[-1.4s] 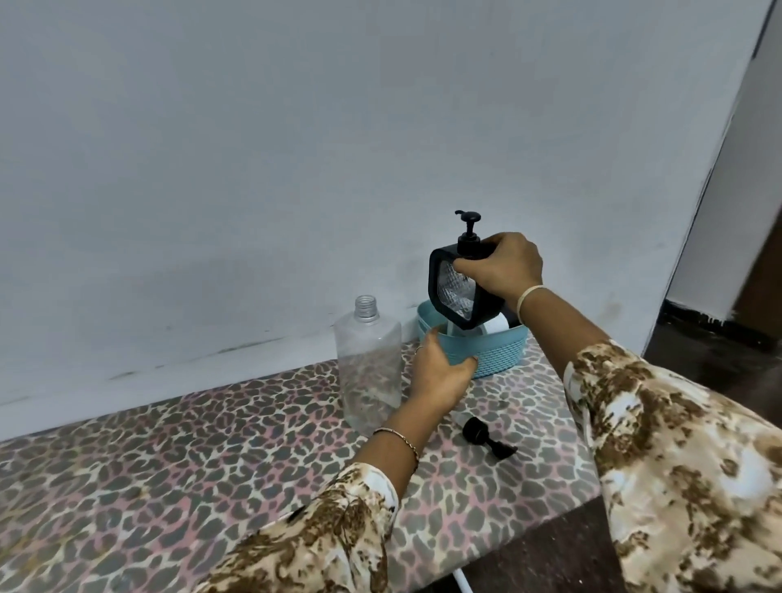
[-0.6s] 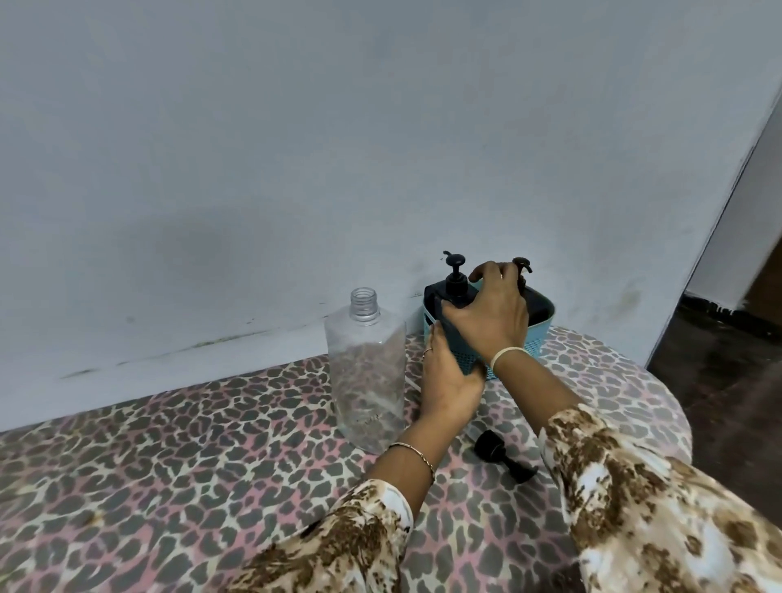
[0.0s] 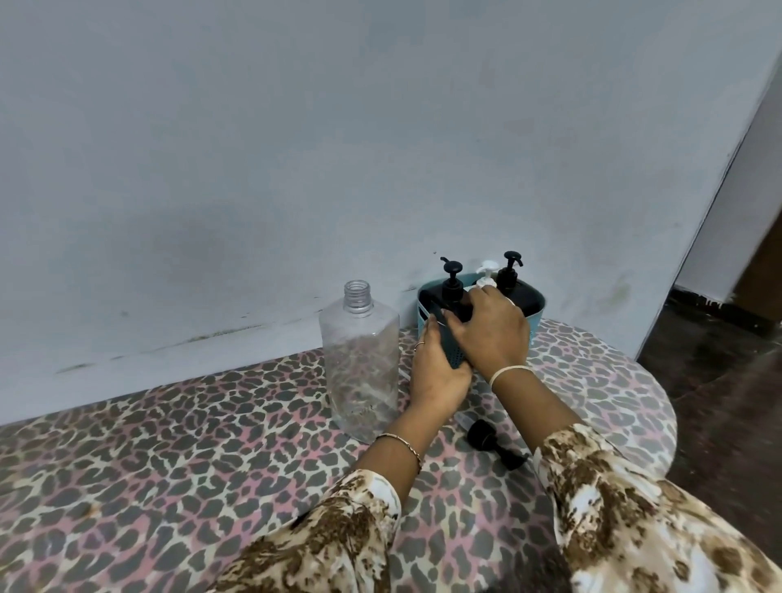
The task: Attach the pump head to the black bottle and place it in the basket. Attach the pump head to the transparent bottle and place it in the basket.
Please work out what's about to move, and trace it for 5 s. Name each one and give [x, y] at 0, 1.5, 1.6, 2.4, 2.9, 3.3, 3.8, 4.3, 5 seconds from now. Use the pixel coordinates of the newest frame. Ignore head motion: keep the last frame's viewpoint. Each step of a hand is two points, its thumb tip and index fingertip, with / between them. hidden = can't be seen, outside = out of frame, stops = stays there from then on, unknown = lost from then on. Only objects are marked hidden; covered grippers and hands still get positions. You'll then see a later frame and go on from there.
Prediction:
black pump head with tube: [485, 438] [476, 439] [474, 441] [522, 305] [548, 138] [483, 68] [388, 151] [364, 238] [354, 274]
left hand: [468, 363]/[441, 322] [452, 437]/[468, 425] [451, 435]/[469, 425] [489, 338]/[495, 300] [390, 316]/[385, 314] [385, 334]/[319, 294] [402, 357]/[339, 297] stops
right hand: [449, 306]/[470, 306] [519, 413]/[511, 397] [534, 419]/[516, 401] [490, 323]/[499, 304] [517, 126]/[522, 141] [442, 61]/[460, 76] [360, 150]/[367, 153] [357, 260]/[360, 234] [353, 300]/[352, 269]

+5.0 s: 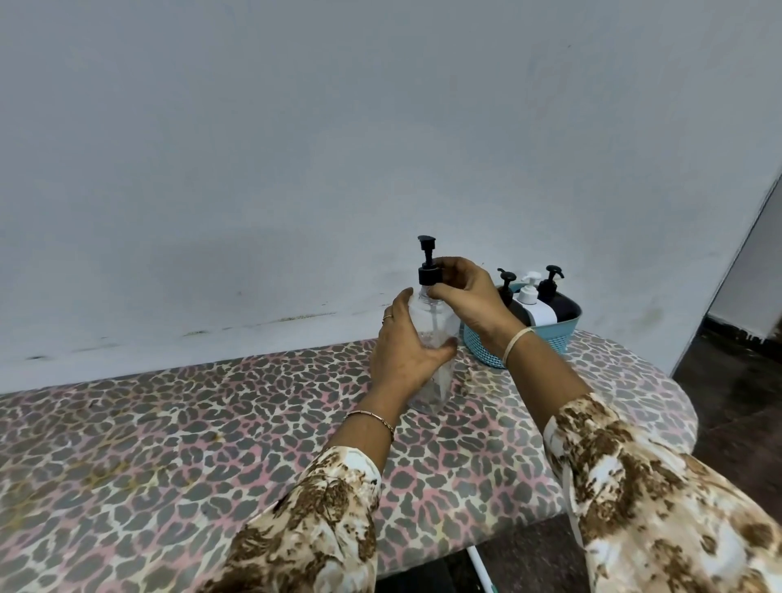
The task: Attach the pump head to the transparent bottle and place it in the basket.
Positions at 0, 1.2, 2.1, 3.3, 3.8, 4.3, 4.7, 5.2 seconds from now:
right hand: [428, 291]/[428, 268] [428, 275]/[429, 266] [428, 281]/[418, 267] [431, 273]/[430, 266] [420, 273]/[425, 268] [428, 272]/[433, 265] [419, 280]/[436, 275] [426, 279]/[433, 269]

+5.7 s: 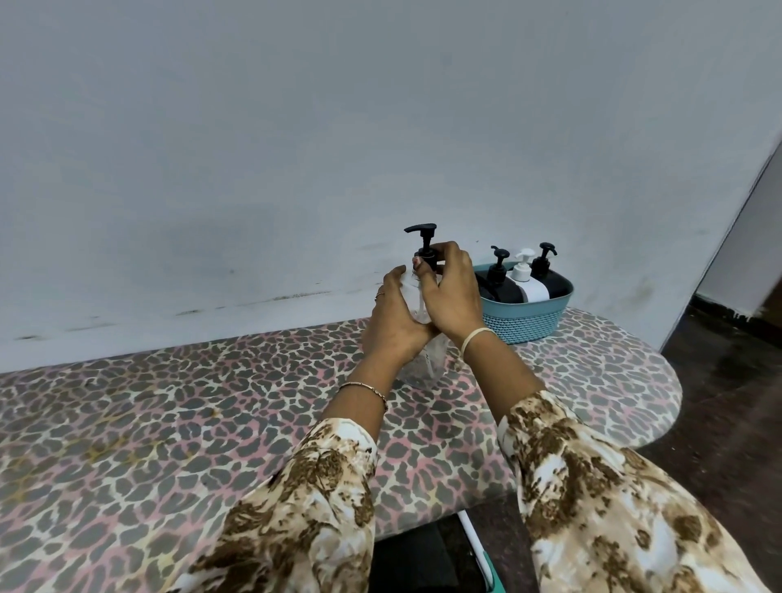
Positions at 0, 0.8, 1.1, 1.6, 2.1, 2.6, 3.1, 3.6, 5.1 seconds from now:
transparent bottle: [420, 313] [420, 313] [420, 316] [421, 309] [416, 315] [423, 287] [436, 288] stops
black pump head with tube: [426, 251] [423, 252] [421, 256] [422, 251] [423, 259] [424, 240] [440, 243] stops
left hand: [452, 320]/[403, 269] [451, 315]/[401, 268] [449, 316]/[399, 267] [453, 280]/[408, 261] [443, 300]/[405, 271] [446, 269]/[417, 243] [454, 271]/[432, 244] [461, 275]/[432, 240] [530, 291]/[489, 271]
right hand: [418, 256]/[429, 253] [413, 254]/[422, 252] [414, 264]/[419, 249] [421, 262]/[417, 256] [426, 268]/[429, 263] [422, 257]/[439, 246] [440, 260]/[453, 248] [441, 255]/[459, 249] [531, 279]/[536, 261]

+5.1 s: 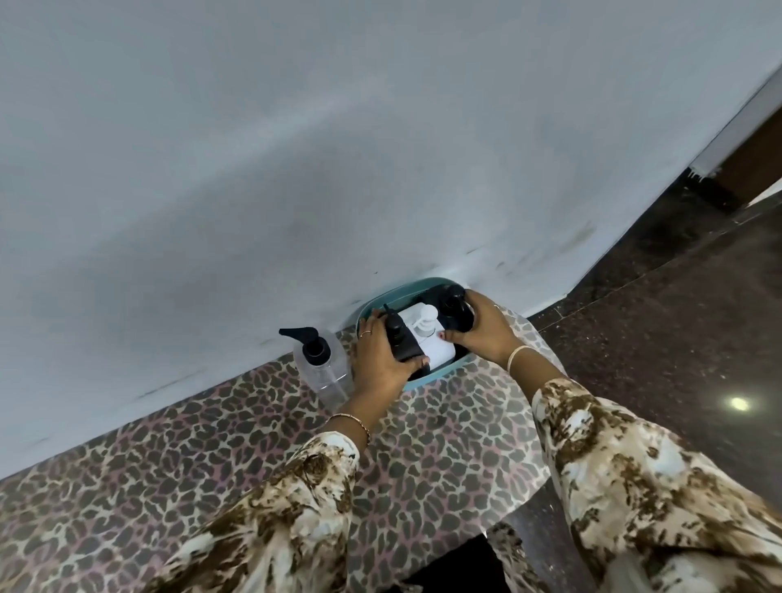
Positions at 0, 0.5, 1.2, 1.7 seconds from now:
left hand: [432, 359]/[391, 318] [429, 364]/[385, 308] [424, 368]/[380, 308] [412, 380]/[376, 335]
right hand: [435, 335]/[447, 293] [429, 343]/[449, 294] [452, 311]/[460, 305] [454, 341]/[471, 309]

